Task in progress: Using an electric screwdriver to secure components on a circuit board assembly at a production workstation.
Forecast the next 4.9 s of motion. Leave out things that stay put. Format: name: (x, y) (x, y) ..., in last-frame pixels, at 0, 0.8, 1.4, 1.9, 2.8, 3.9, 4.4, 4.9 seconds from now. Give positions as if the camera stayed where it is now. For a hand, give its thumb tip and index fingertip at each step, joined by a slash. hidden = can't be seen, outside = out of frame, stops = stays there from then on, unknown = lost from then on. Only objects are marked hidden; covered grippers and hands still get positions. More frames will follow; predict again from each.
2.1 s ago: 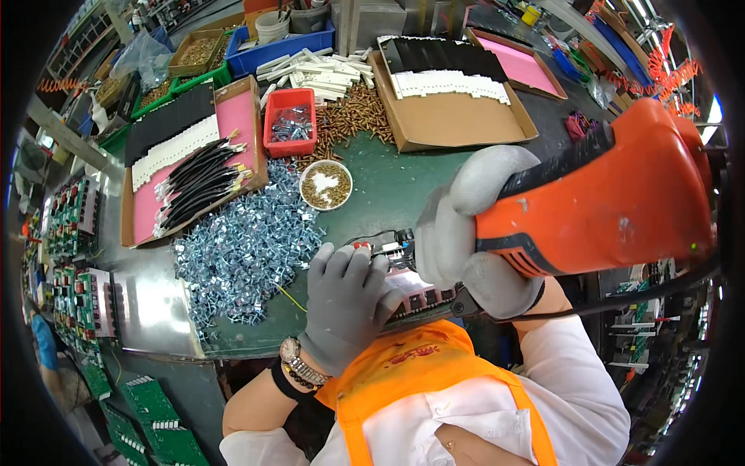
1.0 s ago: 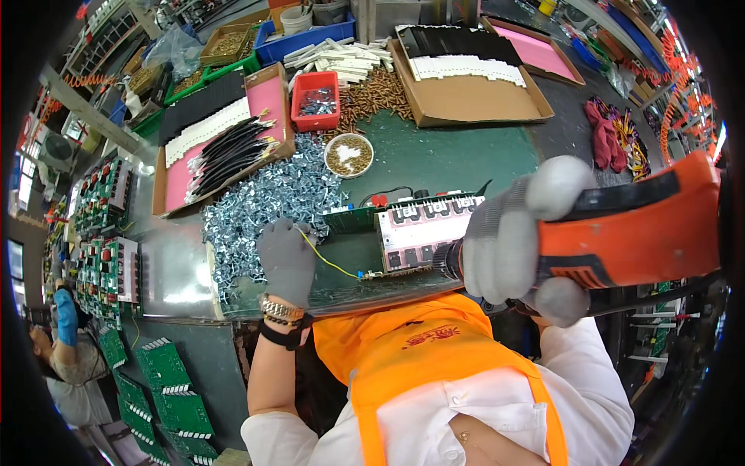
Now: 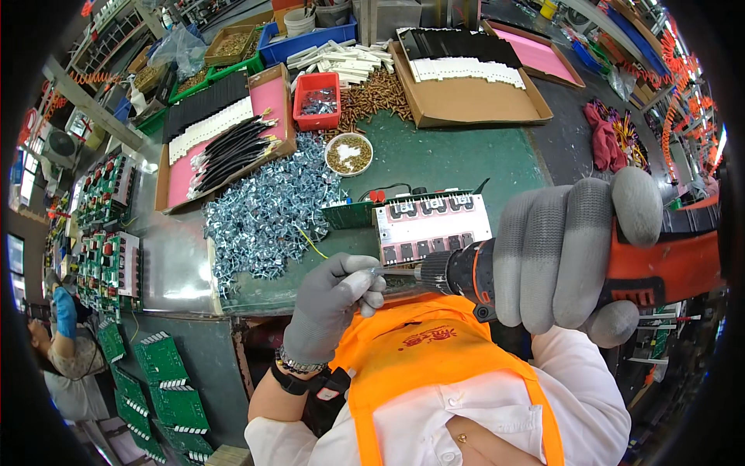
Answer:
orange electric screwdriver: (594, 262) (599, 191) (568, 233) (509, 242) (499, 208) (492, 204) (579, 256) (599, 232)
small metal clip with screw: (377, 271) (404, 250) (404, 252) (404, 253) (404, 257) (398, 255) stops
left hand: (362, 275)/(370, 262) (406, 278)/(405, 251) (418, 288)/(411, 259) (412, 286)/(413, 265) (417, 284)/(417, 272) (336, 278)/(338, 263) (310, 252)/(308, 244) (298, 257)/(311, 246)
right hand: (614, 345)/(656, 231) (556, 235)/(534, 104) (476, 306)/(472, 174) (457, 348)/(421, 171) (436, 333)/(416, 219) (449, 259)/(445, 155) (536, 314)/(529, 178) (562, 286)/(565, 156)

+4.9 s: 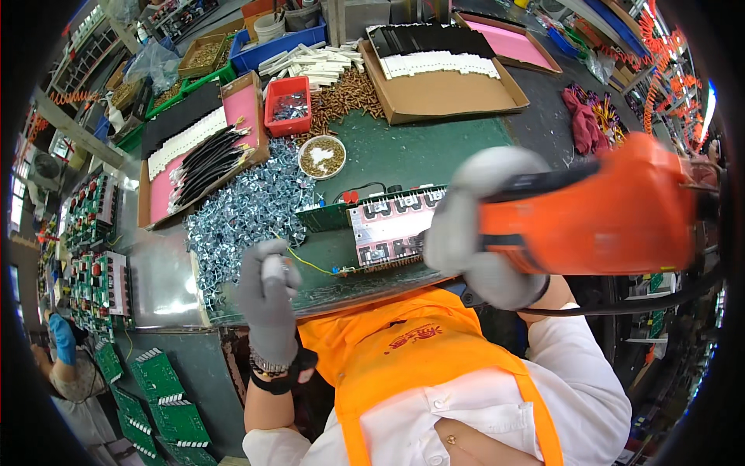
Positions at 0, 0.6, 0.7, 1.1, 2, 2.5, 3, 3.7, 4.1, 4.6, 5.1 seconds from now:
orange electric screwdriver: (570, 219) (583, 257) (584, 259) (595, 246) (574, 198) (537, 206) (509, 204) (602, 219) (620, 206) (608, 256) (614, 245)
small metal clip with screw: (283, 256) (381, 272) (380, 273) (400, 268) (410, 248) stops
small metal clip with screw: hidden hidden hidden hidden hidden hidden hidden hidden (266, 268) (403, 261) (422, 256)
left hand: (275, 264)/(287, 252) (366, 280)/(379, 265) (367, 280)/(378, 266) (392, 275)/(397, 257) (416, 281)/(419, 257) (416, 275)/(419, 259) (422, 274)/(423, 256) (281, 269)/(273, 272) (274, 267)/(272, 267) (381, 268)/(389, 254) (407, 265)/(409, 252)
right hand: (533, 280)/(526, 139) (612, 340)/(651, 227) (603, 340)/(640, 234) (580, 314)/(603, 170) (526, 289)/(519, 133) (498, 310)/(485, 168) (465, 289)/(455, 185) (556, 315)/(556, 170) (595, 262)/(598, 153) (615, 333)/(663, 239) (610, 303)/(623, 173)

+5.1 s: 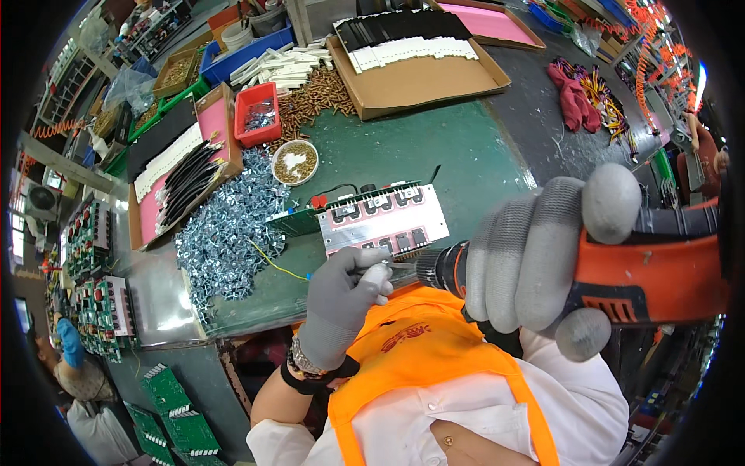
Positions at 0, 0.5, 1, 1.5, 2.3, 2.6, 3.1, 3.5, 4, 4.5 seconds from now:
orange electric screwdriver: (588, 268) (598, 175) (574, 194) (561, 211) (550, 200) (544, 192) (604, 149) (597, 111) (596, 124) (600, 133)
small metal clip with screw: (385, 264) (414, 242) (415, 243) (416, 246) (417, 247) (417, 245) (411, 237) stops
left hand: (381, 269)/(383, 255) (413, 269)/(416, 242) (425, 272)/(423, 250) (431, 273)/(426, 252) (430, 272)/(427, 255) (427, 270)/(427, 255) (313, 127)/(316, 127) (315, 128)/(316, 128) (317, 125)/(318, 128) (329, 125)/(333, 127)
right hand: (583, 335)/(602, 170) (544, 207)/(526, 95) (530, 268)/(495, 111) (531, 296)/(498, 146) (511, 303)/(485, 160) (503, 294)/(482, 143) (592, 245)/(581, 95) (590, 173)/(563, 71) (573, 173)/(546, 80) (566, 172)/(542, 83)

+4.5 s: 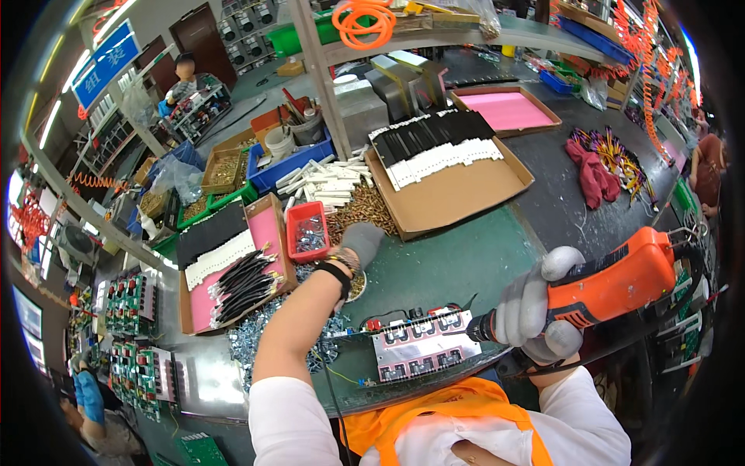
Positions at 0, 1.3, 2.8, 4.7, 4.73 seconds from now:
orange electric screwdriver: (588, 294) (589, 296) (513, 301) (524, 342) (529, 340)
short white plastic bar: hidden hidden (360, 322) (356, 347) (356, 347)
brass screw: hidden (407, 325) (400, 355) (377, 366) (377, 366)
left hand: (372, 239)/(375, 239) (407, 331)/(411, 321) (372, 287)/(373, 294) (364, 247)/(363, 247) (365, 246)/(364, 246)
right hand: (555, 332)/(549, 254) (604, 324)/(609, 238) (515, 347)/(500, 247) (501, 392)/(498, 286) (503, 397)/(501, 295)

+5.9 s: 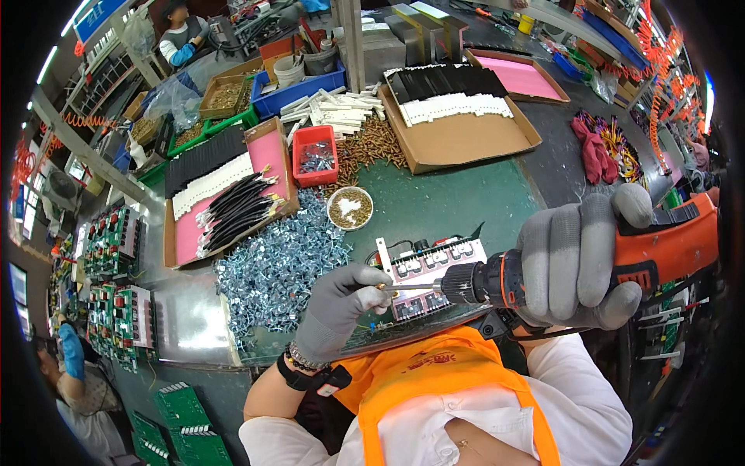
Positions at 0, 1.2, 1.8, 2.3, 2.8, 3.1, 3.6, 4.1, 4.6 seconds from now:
orange electric screwdriver: (605, 256) (490, 176) (520, 229) (480, 216) (526, 242) (618, 194) (576, 228) (569, 229) (668, 228)
long white bracket with black sheet: hidden hidden hidden hidden hidden hidden hidden (429, 99) (467, 277)
brass screw: (385, 287) (388, 269) hidden hidden hidden (389, 270) stops
left hand: (381, 296)/(384, 284) (385, 252)/(389, 241) (384, 247)/(386, 236) (385, 247)/(385, 237) (383, 251)/(385, 238) (393, 152)/(395, 149) (391, 129)/(384, 125) (426, 103)/(428, 116) (453, 310)/(453, 308)
right hand: (651, 304)/(644, 140) (417, 231)/(408, 149) (457, 289)/(423, 182) (431, 293)/(394, 195) (521, 321)/(509, 227) (579, 214)/(582, 168) (536, 231)/(550, 205) (537, 230)/(548, 203) (674, 246)/(672, 175)

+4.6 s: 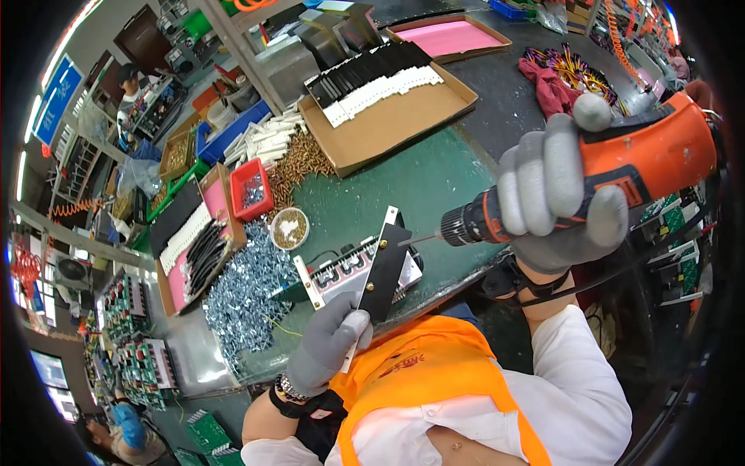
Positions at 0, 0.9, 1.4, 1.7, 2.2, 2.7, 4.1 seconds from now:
orange electric screwdriver: (600, 172) (520, 140) (456, 114) (426, 120) (511, 195) (488, 188) (466, 186)
long white bracket with black sheet: (380, 277) (390, 296) (398, 271) (397, 274) (398, 274) (396, 269) (347, 244)
left hand: (364, 315)/(376, 310) (433, 307)/(446, 308) (445, 285)/(458, 283) (443, 285)/(459, 283) (437, 285)/(460, 285) (438, 289)/(461, 295) (291, 232)/(290, 227)
right hand: (622, 200)/(584, 77) (477, 152)/(452, 84) (422, 138)/(399, 88) (373, 175)/(359, 119) (471, 249)/(440, 139) (432, 265)/(425, 180) (441, 279)/(403, 209)

